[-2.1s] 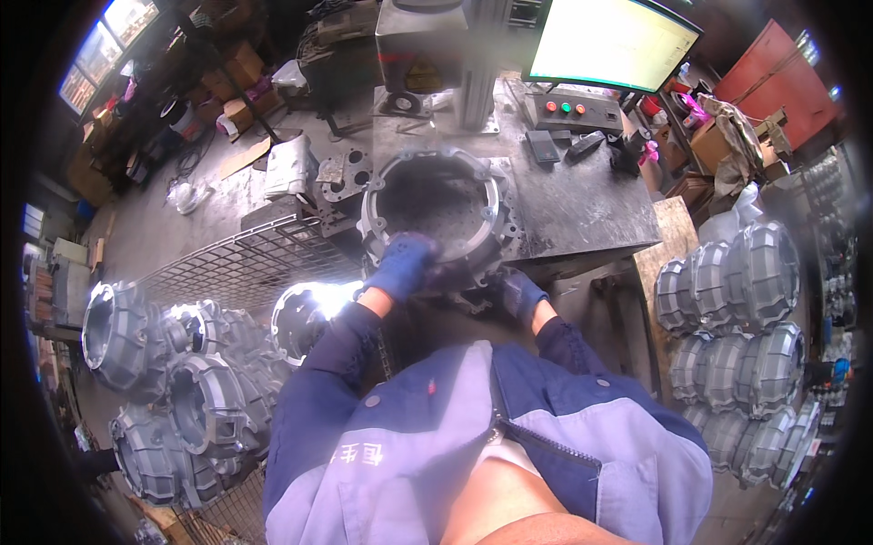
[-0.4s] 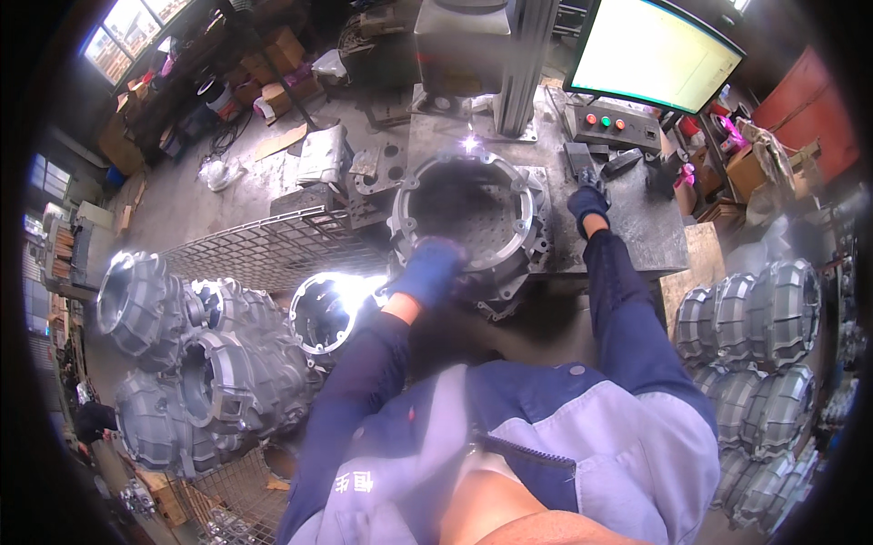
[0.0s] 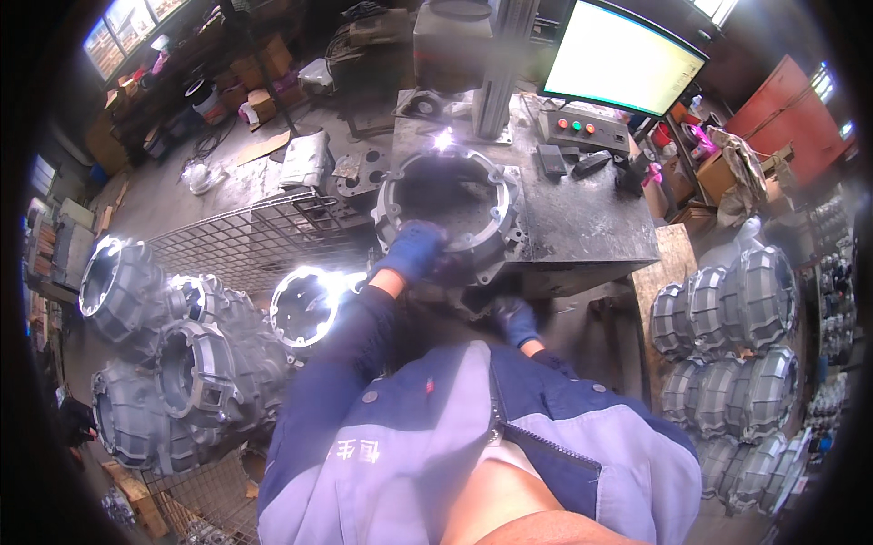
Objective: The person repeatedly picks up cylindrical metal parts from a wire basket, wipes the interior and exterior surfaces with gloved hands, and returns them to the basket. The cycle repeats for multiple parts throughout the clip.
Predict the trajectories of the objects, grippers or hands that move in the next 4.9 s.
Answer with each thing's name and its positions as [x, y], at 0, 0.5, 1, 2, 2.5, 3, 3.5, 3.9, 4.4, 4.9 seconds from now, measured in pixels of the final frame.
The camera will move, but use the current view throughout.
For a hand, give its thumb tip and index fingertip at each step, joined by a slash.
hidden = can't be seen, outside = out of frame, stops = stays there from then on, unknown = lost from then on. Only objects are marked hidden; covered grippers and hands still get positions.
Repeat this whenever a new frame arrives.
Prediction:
ribbed cylindrical aluminium housing: [449, 221] [446, 200] [438, 202] [449, 215] [440, 215] [441, 214] [444, 207] [409, 294] [345, 492] [346, 493]
left hand: [442, 259]/[436, 247] [435, 249]/[434, 236] [430, 247]/[426, 233] [444, 260]/[439, 247] [482, 262]/[469, 239] [484, 256]/[473, 241] [491, 243]/[484, 241] [431, 323]/[414, 314] outside outside
right hand: [497, 303]/[502, 303] [469, 286]/[467, 286] [461, 293]/[461, 281] [473, 299]/[465, 292] [479, 287]/[462, 287] [471, 304]/[462, 296] [492, 293]/[485, 286] [500, 304]/[475, 273] [322, 492]/[322, 497] [379, 503]/[377, 500]

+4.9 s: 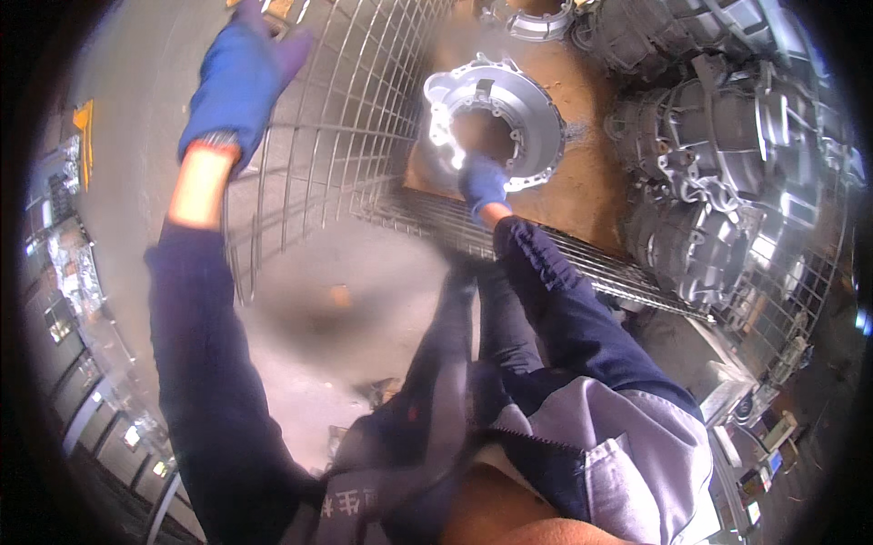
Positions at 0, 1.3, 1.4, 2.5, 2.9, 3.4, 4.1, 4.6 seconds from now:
ribbed cylindrical aluminium housing: [537, 18] [529, 1] outside [708, 411] [692, 475] [698, 430] [707, 430] [703, 418]
left hand: [296, 30]/[269, 6] outside outside [510, 90]/[554, 71] [591, 327]/[605, 329] [668, 398]/[677, 386] [722, 396]/[734, 365] [693, 418]/[704, 413]
right hand: [466, 174]/[469, 168] [503, 29]/[512, 19] [501, 27]/[512, 18] [703, 391]/[732, 386] [692, 485]/[700, 476] [726, 435]/[730, 431] [703, 465]/[704, 457] [648, 399]/[652, 394]

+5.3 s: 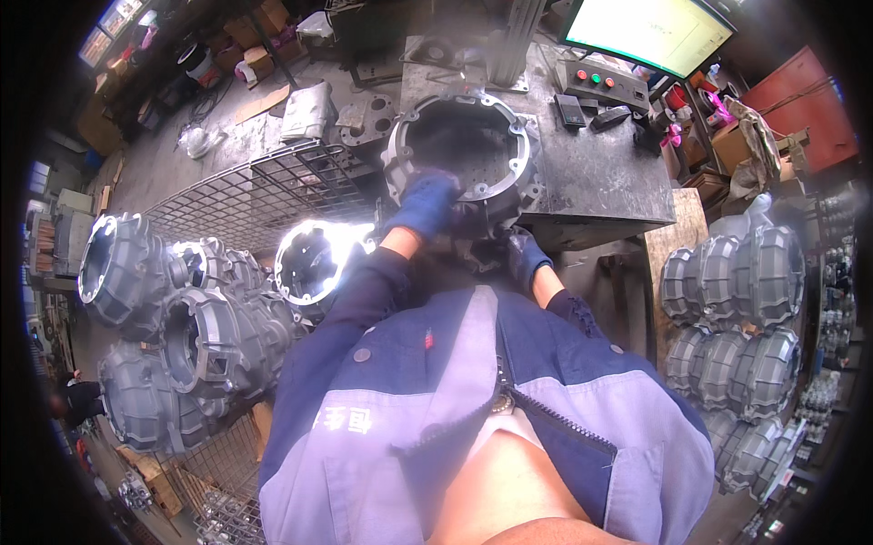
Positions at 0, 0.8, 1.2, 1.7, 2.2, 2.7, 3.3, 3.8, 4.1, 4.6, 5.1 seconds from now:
right hand: [501, 226]/[495, 225] [497, 228]/[491, 228] [499, 230]/[495, 225] [500, 231]/[497, 229] [503, 223]/[503, 227] [503, 227]/[503, 228] [506, 226]/[507, 227] [575, 154]/[578, 140] [572, 144]/[579, 123] [569, 134]/[575, 126] [544, 195]/[550, 197]

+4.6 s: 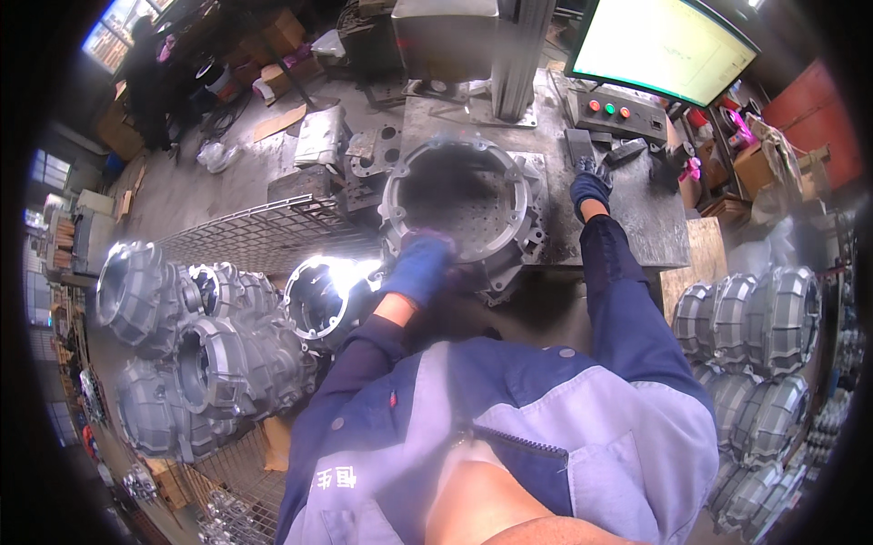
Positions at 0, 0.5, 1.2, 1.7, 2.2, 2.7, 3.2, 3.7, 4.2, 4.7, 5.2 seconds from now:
ribbed cylindrical aluminium housing: [460, 214] [458, 222] [460, 212] [461, 209] [461, 213] [458, 210] [456, 208] [457, 212] [455, 210] [349, 435] [333, 506]
left hand: [453, 271]/[445, 257] [455, 264]/[450, 255] [453, 255]/[450, 248] [458, 259]/[451, 251] [465, 264]/[453, 252] [510, 257]/[496, 245] [502, 252]/[497, 243] [505, 251]/[498, 244] [523, 258]/[510, 249] [370, 404]/[354, 398] [350, 484]/[344, 482]
right hand: [582, 168]/[588, 158] [550, 239]/[558, 239] [491, 293]/[490, 291] [493, 289]/[487, 288] [493, 311]/[490, 297] [499, 312]/[494, 304] [510, 311]/[503, 305] [510, 312]/[503, 305] [517, 301]/[508, 290] [445, 417]/[425, 415] [456, 389]/[464, 389]

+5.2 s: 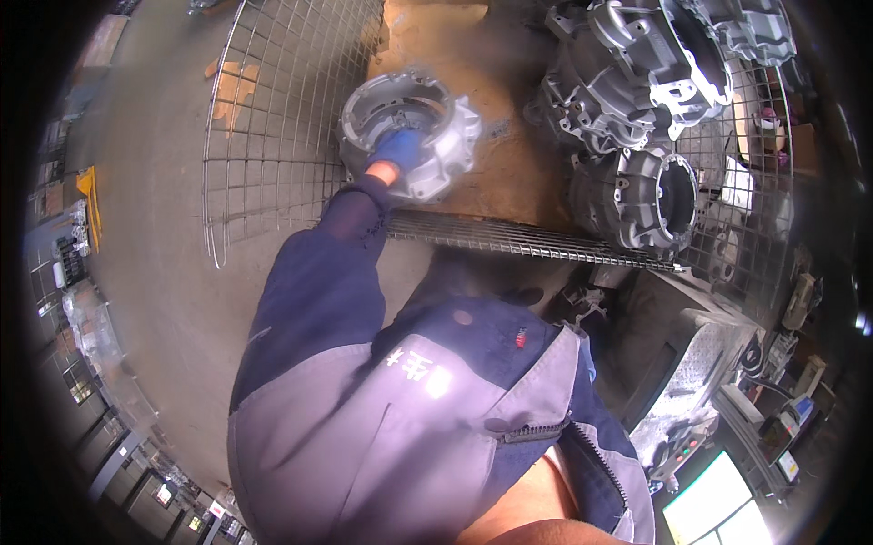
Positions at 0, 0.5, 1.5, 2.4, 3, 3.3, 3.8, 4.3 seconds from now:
ribbed cylindrical aluminium housing: [406, 132] [401, 145] [541, 169] hidden hidden hidden hidden hidden
ribbed cylindrical aluminium housing: [662, 61] [662, 61] [653, 51] [710, 337] [696, 364] [691, 341] [696, 352] [693, 355]
left hand: [429, 151]/[424, 137] [398, 184]/[398, 178] [672, 103]/[671, 76] [755, 357]/[769, 365] [717, 403]/[722, 401] [715, 381]/[719, 379] [684, 381]/[697, 371] [687, 369]/[693, 365]
right hand: [557, 318]/[552, 323] [556, 310]/[551, 311] [657, 133]/[652, 119] [614, 335]/[633, 326] [655, 410]/[656, 391] [655, 410]/[652, 390] [642, 392]/[638, 382] [650, 378]/[653, 367]

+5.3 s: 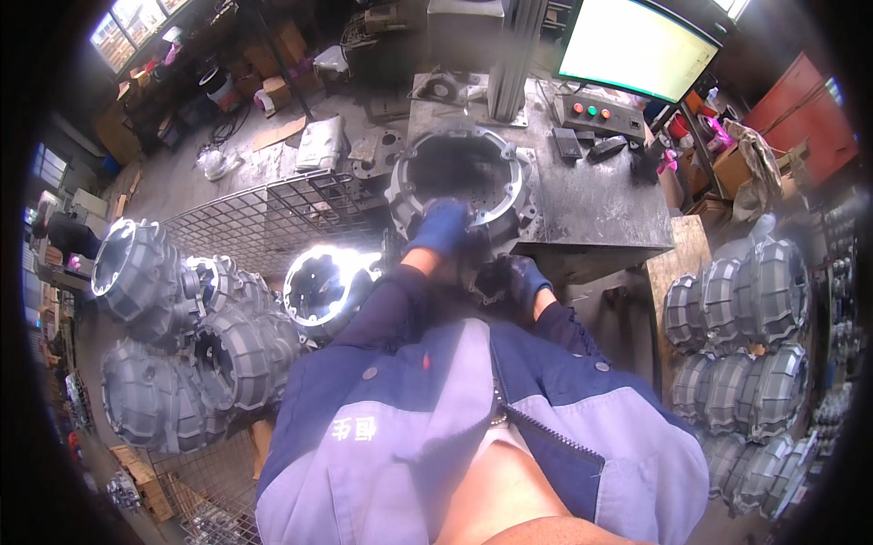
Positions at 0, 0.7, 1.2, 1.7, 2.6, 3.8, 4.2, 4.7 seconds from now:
left hand: [470, 227]/[465, 222] [465, 234]/[459, 228] [470, 236]/[460, 228] [469, 240]/[458, 231] [461, 233]/[459, 232] [468, 228]/[463, 224] [471, 224]/[468, 221] [432, 246]/[423, 215]
right hand: [494, 268]/[488, 268] [495, 266]/[488, 267] [530, 244]/[521, 249] [551, 214]/[548, 215] [563, 170]/[570, 160] [486, 287]/[487, 274] [505, 264]/[510, 260] [472, 228]/[473, 208]

